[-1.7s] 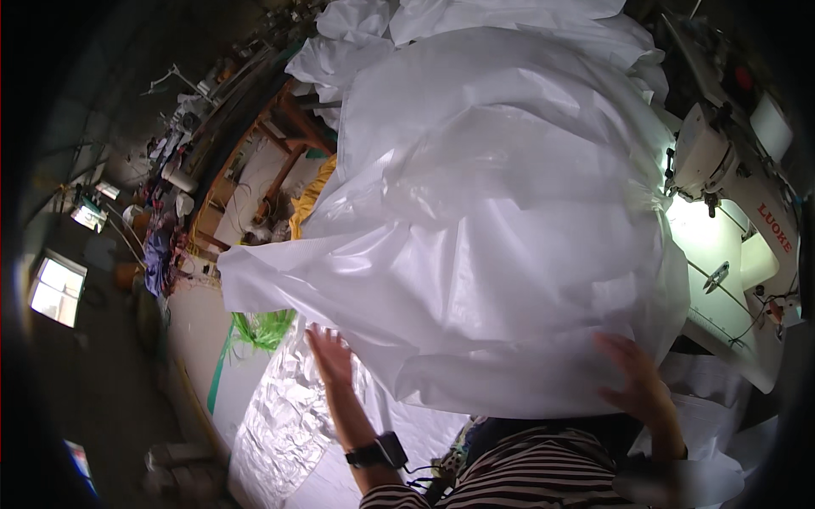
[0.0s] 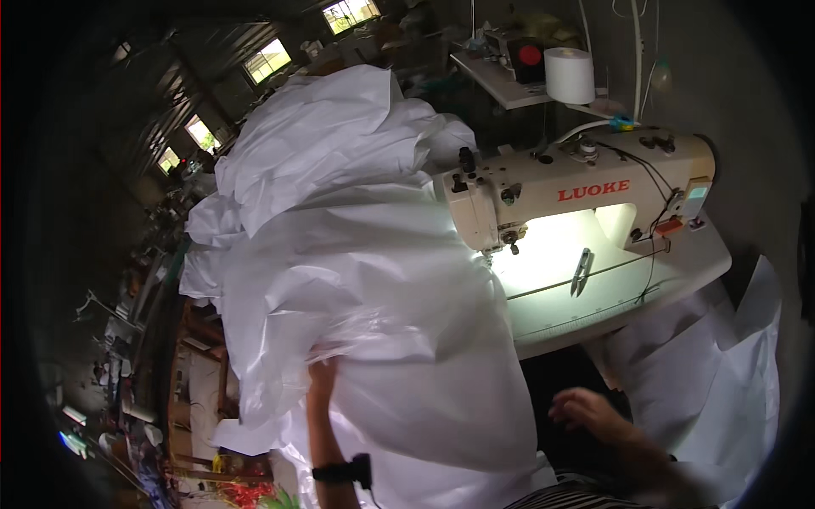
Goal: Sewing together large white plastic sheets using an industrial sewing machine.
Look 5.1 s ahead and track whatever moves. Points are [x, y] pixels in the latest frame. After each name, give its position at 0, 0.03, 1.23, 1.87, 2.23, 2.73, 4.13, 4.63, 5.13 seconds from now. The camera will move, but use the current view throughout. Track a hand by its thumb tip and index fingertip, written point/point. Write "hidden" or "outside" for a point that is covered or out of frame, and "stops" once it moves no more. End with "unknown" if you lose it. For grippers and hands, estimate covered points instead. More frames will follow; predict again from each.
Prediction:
large white plastic sheet with clear film layer: [382, 324] [384, 327] [399, 347] [387, 347] [386, 341] [389, 342] [385, 344] [383, 314] [382, 327]
left hand: [331, 349]/[320, 339] [335, 350]/[324, 339] [484, 461]/[484, 460] [519, 476]/[521, 464] [510, 451]/[508, 441] [516, 447]/[515, 441] [328, 461]/[331, 457] [355, 396]/[363, 400] [507, 472]/[499, 465]
right hand: [561, 412]/[554, 404] [565, 401]/[558, 386] [537, 420]/[529, 413] [529, 415]/[525, 380] [516, 370]/[515, 331] [533, 389]/[537, 370] [521, 392]/[511, 356] [507, 312]/[498, 284] [524, 372]/[527, 340]

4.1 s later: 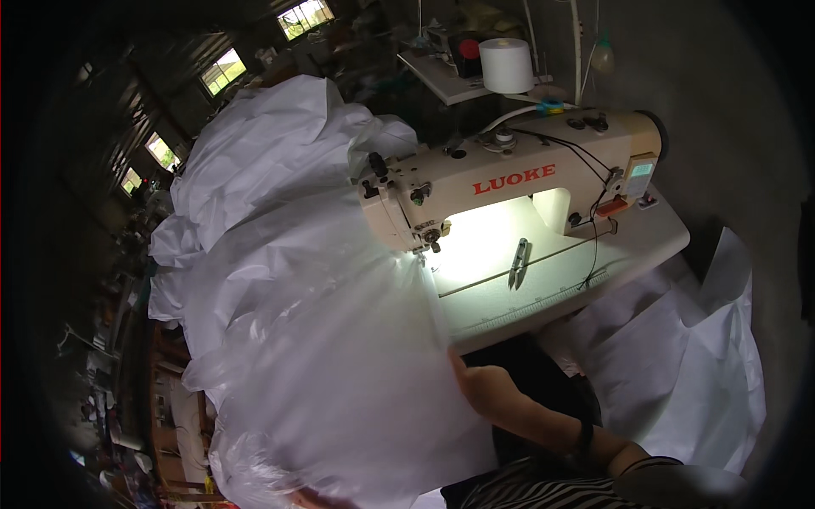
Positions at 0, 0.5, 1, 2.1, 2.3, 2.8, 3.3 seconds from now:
large white plastic sheet with clear film layer: [331, 350] [328, 320] [324, 334] [329, 337] [322, 321] [311, 300] [303, 300]
left hand: [296, 468]/[298, 463] [315, 403]/[323, 406] [458, 468]/[448, 462] [299, 432]/[291, 411] [273, 378]/[270, 361] [318, 358]/[305, 335] [367, 349]/[355, 324]
right hand: [470, 387]/[455, 352] [448, 308]/[437, 281] [467, 367]/[469, 335] [476, 373]/[462, 340] [457, 347]/[446, 319] [443, 302]/[442, 291] [440, 298]/[436, 286]

